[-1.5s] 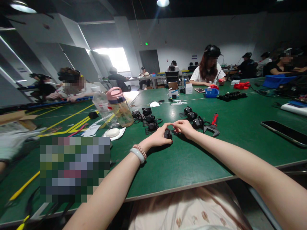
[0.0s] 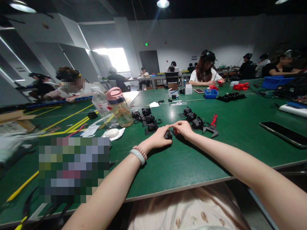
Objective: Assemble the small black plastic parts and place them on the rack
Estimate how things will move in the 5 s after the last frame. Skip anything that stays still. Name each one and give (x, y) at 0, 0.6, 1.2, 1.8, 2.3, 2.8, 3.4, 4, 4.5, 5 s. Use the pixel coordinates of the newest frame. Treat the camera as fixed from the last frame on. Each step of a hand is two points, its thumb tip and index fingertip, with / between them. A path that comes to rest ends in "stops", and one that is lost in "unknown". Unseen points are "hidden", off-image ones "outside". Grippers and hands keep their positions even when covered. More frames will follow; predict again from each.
right hand: (173, 126)/(173, 128) (173, 126)/(173, 127) (175, 127)/(175, 128) (175, 127)/(175, 129) (172, 136)/(171, 129) (172, 138)/(171, 130) (171, 135)/(171, 132) (170, 133)/(171, 133) stops

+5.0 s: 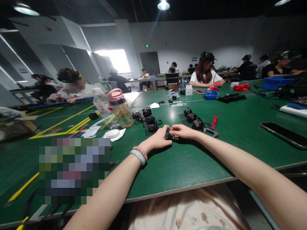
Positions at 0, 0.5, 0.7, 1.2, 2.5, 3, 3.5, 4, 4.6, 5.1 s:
right hand: (171, 133)/(171, 134) (171, 133)/(172, 135) (170, 133)/(172, 135) (170, 133)/(172, 135) (170, 133)/(172, 135) (170, 133)/(172, 135) (170, 133)/(172, 136) (170, 133)/(170, 133) (172, 140)/(171, 132) (172, 140)/(170, 132)

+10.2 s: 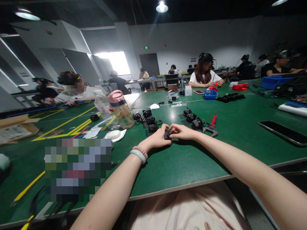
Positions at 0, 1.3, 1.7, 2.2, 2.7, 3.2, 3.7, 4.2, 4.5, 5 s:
right hand: (171, 138)/(170, 132) (172, 138)/(170, 132) (171, 137)/(170, 132) (171, 134)/(170, 134) (171, 134)/(170, 132) (172, 141)/(169, 130) (172, 139)/(170, 132) (173, 130)/(173, 128) (174, 131)/(172, 129) (173, 140)/(169, 133)

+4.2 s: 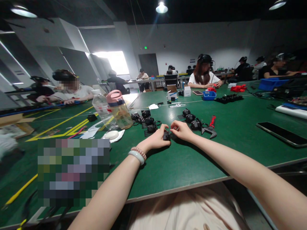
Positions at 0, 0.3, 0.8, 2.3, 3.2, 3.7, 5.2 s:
right hand: (172, 131)/(172, 129) (173, 132)/(171, 131) (172, 141)/(168, 134) (171, 140)/(169, 134) stops

